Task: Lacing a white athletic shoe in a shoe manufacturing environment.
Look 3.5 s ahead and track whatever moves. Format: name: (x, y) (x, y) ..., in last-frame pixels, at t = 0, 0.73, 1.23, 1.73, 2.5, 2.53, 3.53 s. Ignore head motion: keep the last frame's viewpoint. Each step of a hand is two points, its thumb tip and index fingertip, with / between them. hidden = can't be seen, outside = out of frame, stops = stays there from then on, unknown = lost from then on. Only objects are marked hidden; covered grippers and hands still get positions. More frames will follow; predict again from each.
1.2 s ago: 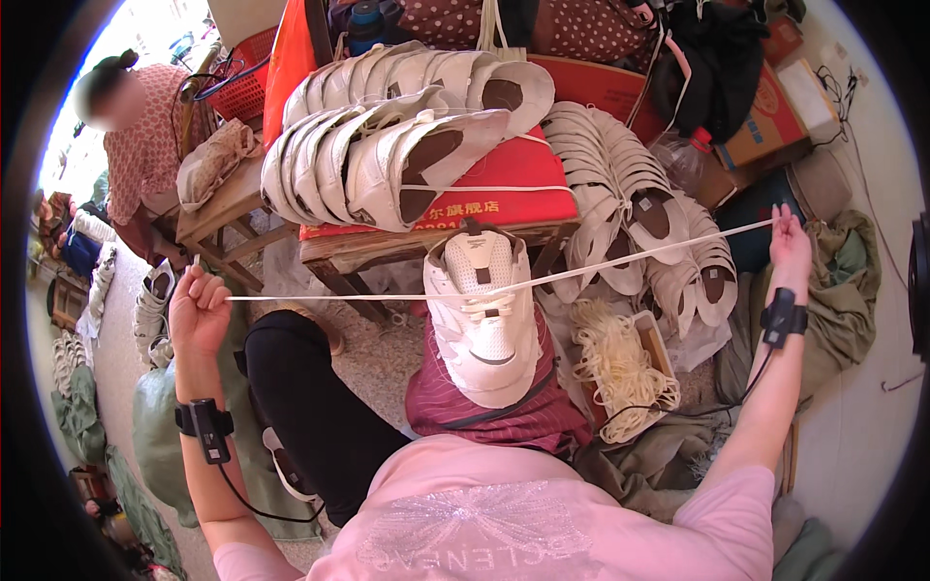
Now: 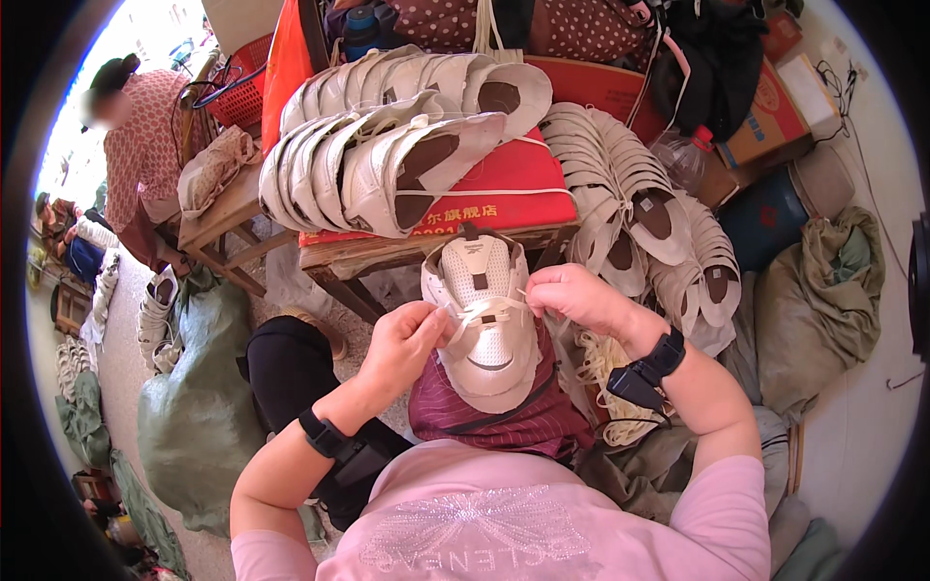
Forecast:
white shoelace: (484, 306) (486, 306) (489, 303) (487, 305) (482, 307) (482, 309) (516, 302)
left hand: (442, 310)/(450, 329) (453, 308)/(437, 315) (458, 308)/(444, 315) (454, 313)/(443, 309) (452, 304)/(441, 295) (451, 304)/(439, 297) (511, 289)/(512, 282)
right hand: (533, 300)/(533, 314) (526, 298)/(533, 297) (521, 294)/(525, 307) (524, 296)/(534, 294) (516, 298)/(522, 290) (521, 301)/(527, 296) (534, 301)/(532, 277)

